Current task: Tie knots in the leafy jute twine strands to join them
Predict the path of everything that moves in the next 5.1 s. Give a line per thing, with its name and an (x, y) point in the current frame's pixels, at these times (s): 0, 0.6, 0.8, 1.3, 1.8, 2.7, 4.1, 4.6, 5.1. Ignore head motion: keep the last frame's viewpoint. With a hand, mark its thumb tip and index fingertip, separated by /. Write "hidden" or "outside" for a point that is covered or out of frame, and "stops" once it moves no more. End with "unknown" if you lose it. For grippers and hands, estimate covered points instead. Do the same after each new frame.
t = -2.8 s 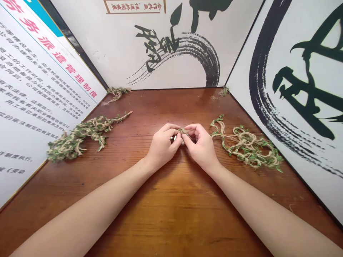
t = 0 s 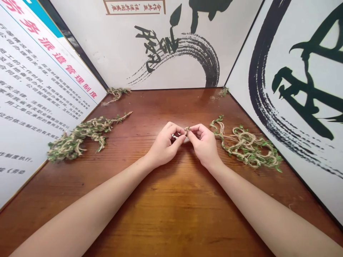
long leafy jute twine strand: (186, 131) (186, 131) (185, 131) (184, 132) (184, 134) (186, 135) (185, 133) (179, 135) (179, 140)
left hand: (184, 136)/(184, 137) (183, 137)/(186, 139) (185, 140)/(181, 139) (180, 136)/(181, 140) (185, 139)/(180, 143) (186, 142)/(182, 150) (180, 131)/(178, 140) (176, 127)/(177, 132) (177, 134)/(183, 132)
right hand: (186, 131)/(188, 133) (186, 131)/(188, 132) (187, 131)/(189, 132) (184, 130)/(188, 134) (186, 129)/(190, 134) (187, 130)/(191, 134) (188, 128)/(192, 131) (181, 135)/(175, 130) (180, 140)/(174, 135)

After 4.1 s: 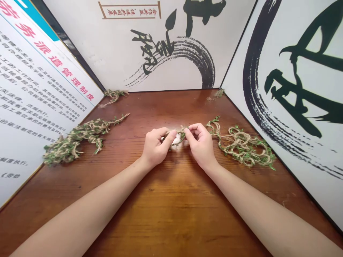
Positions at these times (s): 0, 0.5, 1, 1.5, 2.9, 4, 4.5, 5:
long leafy jute twine strand: (181, 134) (175, 136) (175, 141) (177, 138) (176, 135) (173, 132) (174, 134) (175, 137)
left hand: (176, 132)/(175, 141) (173, 128)/(173, 133) (174, 135)/(179, 133) (173, 137)/(171, 117) (171, 131)/(171, 136) (165, 127)/(166, 129) (166, 129)/(168, 125) (177, 139)/(182, 133)
right hand: (184, 129)/(188, 132) (178, 136)/(172, 131) (176, 141)/(171, 136) (180, 133)/(176, 130) (180, 138)/(177, 137) stops

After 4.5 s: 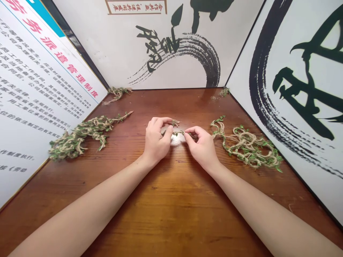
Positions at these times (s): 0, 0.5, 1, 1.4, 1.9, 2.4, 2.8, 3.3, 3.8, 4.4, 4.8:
long leafy jute twine strand: (178, 133) (180, 135) (186, 137) (185, 135) (182, 132) (181, 135) (183, 132) stops
left hand: (171, 127)/(173, 123) (181, 137)/(186, 132) (185, 138)/(184, 138) (179, 135)/(180, 137) (176, 136)/(180, 130) (176, 135)/(176, 141) (179, 132)/(179, 142) (183, 135)/(186, 134) (180, 135)/(185, 135) (181, 133)/(187, 131) (181, 133)/(184, 132)
right hand: (185, 134)/(184, 135) (183, 134)/(182, 135) (188, 137)/(191, 132) (188, 137)/(187, 131) (188, 135)/(183, 133) (186, 136)/(181, 136) (186, 131)/(188, 137) (185, 136)/(181, 135) stops

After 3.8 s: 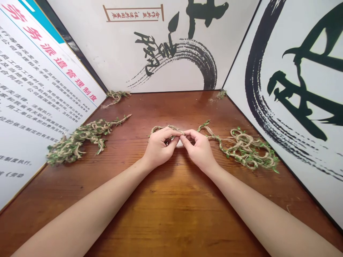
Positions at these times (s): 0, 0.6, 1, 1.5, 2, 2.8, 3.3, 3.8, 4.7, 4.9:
left hand: (178, 138)/(183, 138) (179, 136)/(185, 134) (179, 136)/(182, 135) (179, 137)/(181, 137) (175, 132)/(176, 133) (174, 134)/(173, 135) (176, 133)/(176, 133) (178, 136)/(179, 137) stops

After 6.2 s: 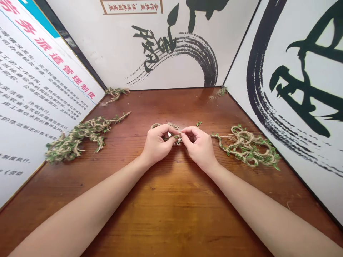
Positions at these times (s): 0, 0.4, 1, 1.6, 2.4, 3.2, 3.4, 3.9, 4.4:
left hand: (177, 136)/(178, 137) (176, 137)/(181, 139) (172, 137)/(181, 141) (172, 138)/(180, 141) (171, 137)/(179, 140) (166, 134)/(175, 135) (167, 135)/(176, 136) (164, 133)/(171, 134) (161, 132)/(169, 132)
right hand: (181, 135)/(180, 135) (184, 133)/(186, 124) (180, 138)/(179, 132) (181, 136)/(181, 129) (185, 134)/(188, 124) (193, 131)/(189, 123) (195, 129)/(189, 122) (196, 128)/(189, 119) (196, 129)/(184, 120)

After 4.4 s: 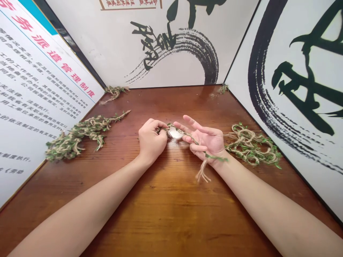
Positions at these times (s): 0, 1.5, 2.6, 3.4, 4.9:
left hand: (161, 130)/(168, 130) (180, 134)/(180, 124) (178, 137)/(183, 131) (173, 131)/(174, 124) (177, 134)/(176, 141)
right hand: (196, 127)/(184, 118) (185, 126)/(180, 117) (195, 122)/(192, 112) (188, 123)/(187, 110) (185, 132)/(183, 117)

